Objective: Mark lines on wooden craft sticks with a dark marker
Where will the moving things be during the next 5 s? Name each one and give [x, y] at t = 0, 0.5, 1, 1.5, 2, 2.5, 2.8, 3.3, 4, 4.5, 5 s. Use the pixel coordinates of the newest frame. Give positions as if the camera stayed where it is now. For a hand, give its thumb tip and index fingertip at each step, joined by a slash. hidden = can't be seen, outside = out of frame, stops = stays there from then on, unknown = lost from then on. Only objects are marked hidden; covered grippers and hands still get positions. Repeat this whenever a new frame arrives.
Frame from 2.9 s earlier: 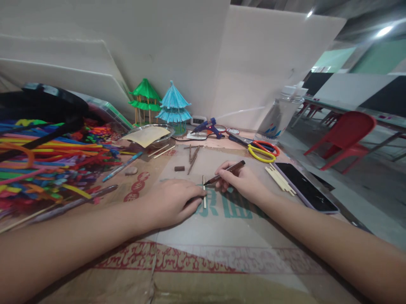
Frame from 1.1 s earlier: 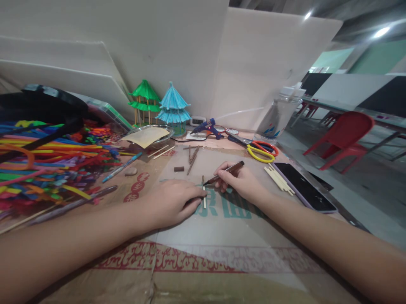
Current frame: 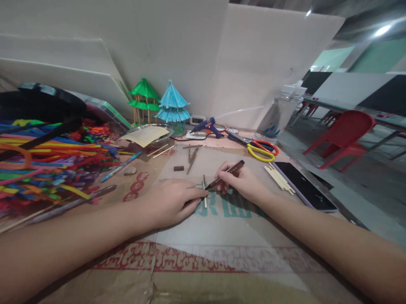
right hand: [215, 174]/[218, 178] [216, 167]/[219, 172] [215, 172]/[218, 177] [216, 170]/[219, 175] [216, 170]/[219, 173] [216, 170]/[220, 175] [217, 166]/[220, 171] [215, 174]/[219, 179] [218, 164]/[219, 169] [218, 165]/[219, 171] [218, 168]/[220, 173]

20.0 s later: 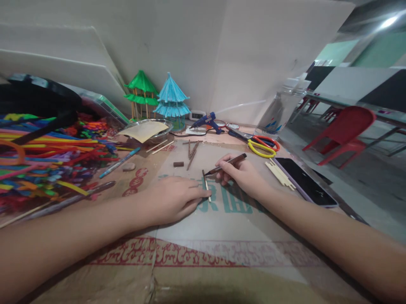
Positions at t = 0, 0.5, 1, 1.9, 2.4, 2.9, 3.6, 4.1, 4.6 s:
left hand: [199, 199]/[210, 197] [199, 199]/[209, 197] [199, 200]/[208, 198] [199, 194]/[210, 189] [198, 186]/[208, 181] stops
right hand: [218, 162]/[219, 168] [217, 164]/[220, 169] [217, 165]/[220, 170] [216, 165]/[219, 169] [217, 166]/[219, 171] [217, 169]/[219, 175] [217, 170]/[220, 176] [217, 167]/[220, 173] [216, 166]/[220, 171]

